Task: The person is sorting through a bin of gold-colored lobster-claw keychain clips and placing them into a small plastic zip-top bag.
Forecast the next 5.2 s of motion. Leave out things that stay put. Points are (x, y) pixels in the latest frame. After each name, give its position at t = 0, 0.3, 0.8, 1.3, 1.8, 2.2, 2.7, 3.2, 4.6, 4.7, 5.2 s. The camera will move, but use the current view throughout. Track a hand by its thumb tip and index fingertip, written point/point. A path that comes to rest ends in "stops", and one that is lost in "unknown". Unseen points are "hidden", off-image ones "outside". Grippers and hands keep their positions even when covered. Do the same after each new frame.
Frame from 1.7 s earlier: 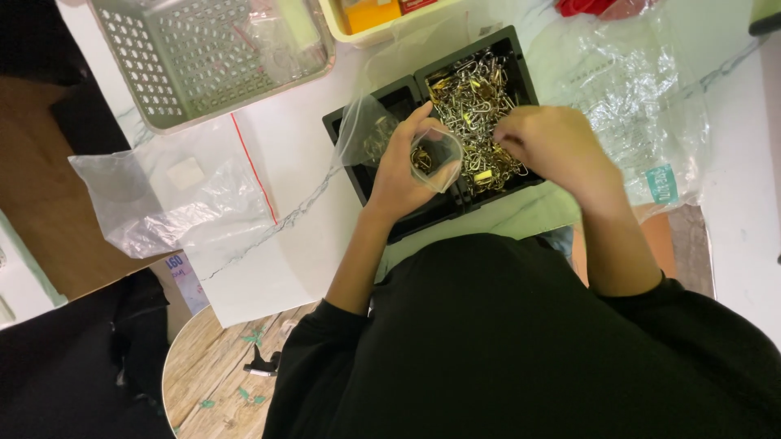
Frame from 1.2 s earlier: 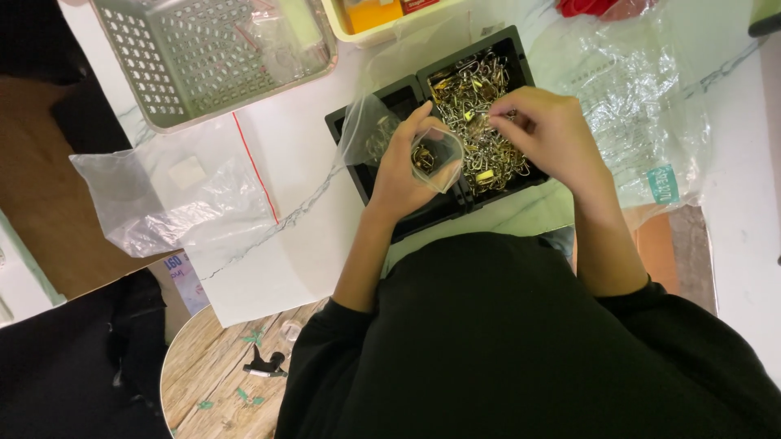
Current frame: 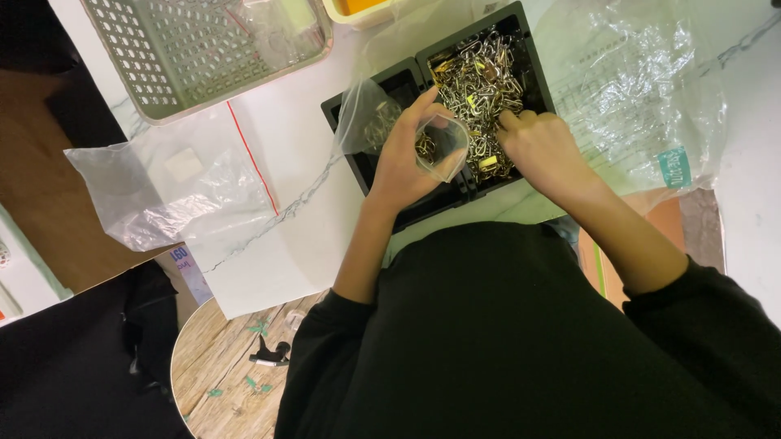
gold lobster-claw clip: hidden hidden (464, 119) (426, 137) hidden hidden hidden hidden hidden hidden hidden
right hand: (518, 142)/(518, 142) (511, 142)/(510, 140) (480, 122)/(470, 111) (442, 142)/(435, 132) (482, 118)/(482, 109) (487, 157)/(490, 149) (463, 129)/(465, 116) (486, 80)/(494, 68) (474, 122)/(475, 113) (482, 107)/(488, 98) (470, 173)/(459, 144)

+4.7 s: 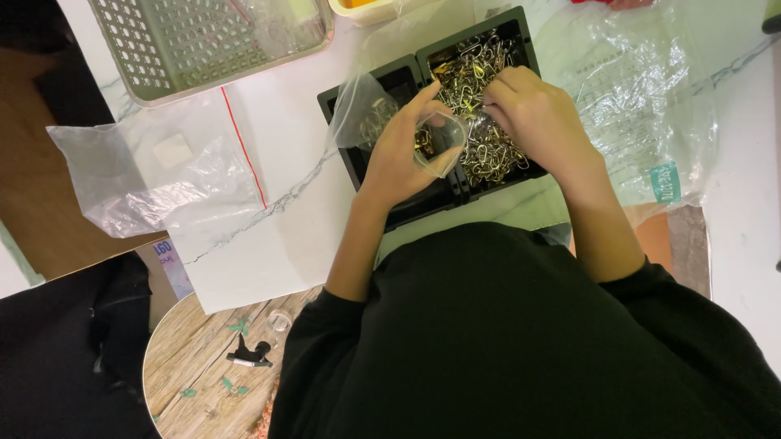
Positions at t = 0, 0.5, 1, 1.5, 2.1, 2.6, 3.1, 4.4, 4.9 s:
gold lobster-claw clip: hidden hidden hidden hidden hidden hidden hidden (490, 142) (486, 118)
right hand: (487, 109)/(493, 100) (471, 174)/(462, 144) (491, 120)/(486, 111) (493, 146)/(482, 142) (493, 175)/(482, 170) (492, 111)/(495, 96) (461, 137)/(456, 117) (501, 150)/(497, 139) (493, 128)/(488, 112)

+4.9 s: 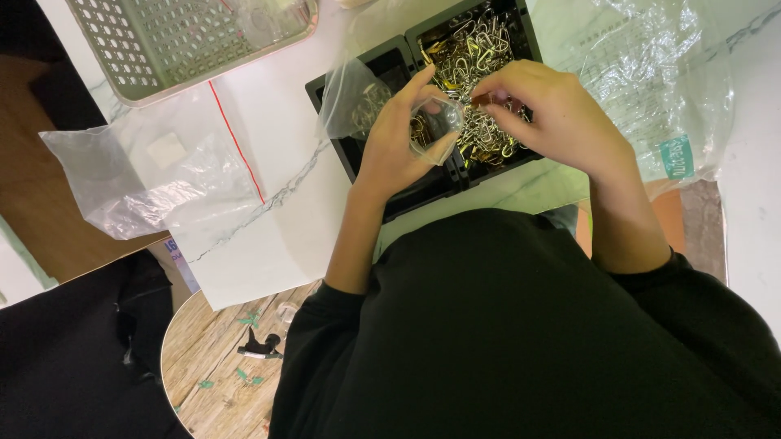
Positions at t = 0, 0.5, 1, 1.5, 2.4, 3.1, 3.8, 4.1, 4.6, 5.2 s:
gold lobster-claw clip: (480, 100) (440, 131) hidden hidden hidden hidden hidden hidden hidden hidden
gold lobster-claw clip: hidden hidden hidden hidden hidden hidden hidden hidden (474, 108) (476, 90)
right hand: (488, 110)/(482, 94) (451, 137)/(448, 118) (470, 143)/(469, 115) (484, 148)/(465, 123) (491, 155)/(500, 155) (487, 97)/(490, 88) (487, 159)/(494, 143) (486, 139)/(492, 133) (482, 109)/(478, 100) (490, 89)/(486, 79)

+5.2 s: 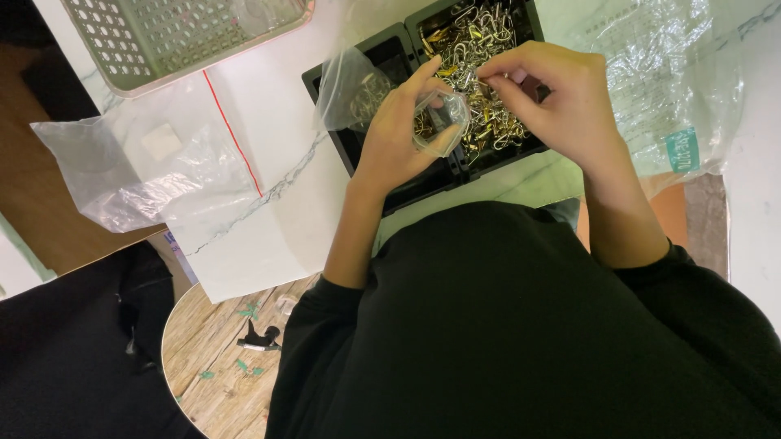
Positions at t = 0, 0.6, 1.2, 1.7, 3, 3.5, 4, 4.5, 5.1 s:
right hand: (492, 79)/(488, 67) (513, 94)/(516, 98) (491, 116)/(507, 112) (512, 118)/(515, 118) (474, 109)/(469, 89) (498, 140)/(479, 111) (512, 100)/(489, 69) (497, 152)/(477, 136) (477, 80)/(467, 57)

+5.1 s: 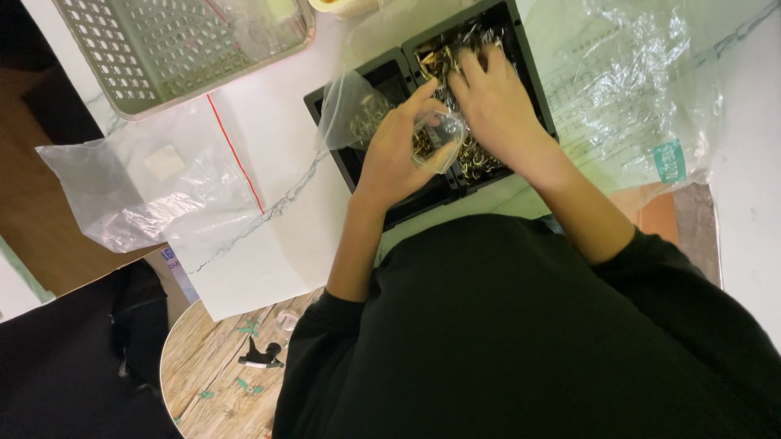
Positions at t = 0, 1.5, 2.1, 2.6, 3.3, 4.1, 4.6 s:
small clear zip bag with gold clips: (432, 140) (424, 135) stops
left hand: (455, 146)/(431, 84) (450, 139)/(417, 76) stops
right hand: (471, 96)/(461, 74) (487, 85)/(475, 73) (511, 121)/(490, 118) (460, 89)/(438, 66) (470, 107)/(470, 78) (506, 84)/(503, 78) (496, 55)/(503, 49)

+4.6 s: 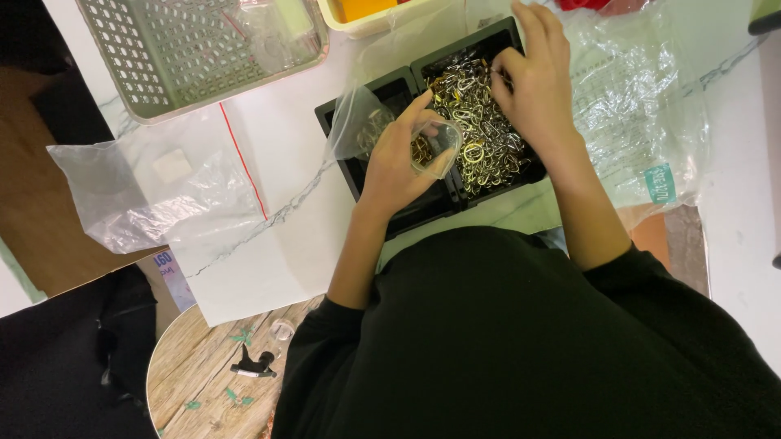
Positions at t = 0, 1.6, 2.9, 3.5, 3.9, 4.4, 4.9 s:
small clear zip bag with gold clips: (430, 148) (363, 159) stops
clear zip bag with white label: hidden (455, 20) (434, 133) (424, 128) (430, 134) (443, 123) (443, 122)
left hand: (452, 153)/(426, 94) (415, 74)/(378, 32) (484, 213)/(451, 94) (444, 166)/(420, 104) (458, 160)/(404, 98) (452, 157)/(416, 86) (452, 153)/(432, 103)
right hand: (502, 78)/(509, 73) outside (480, 142)/(487, 150) (460, 74)/(475, 108) (481, 132)/(479, 117) (506, 83)/(512, 80) (485, 75)/(484, 63)

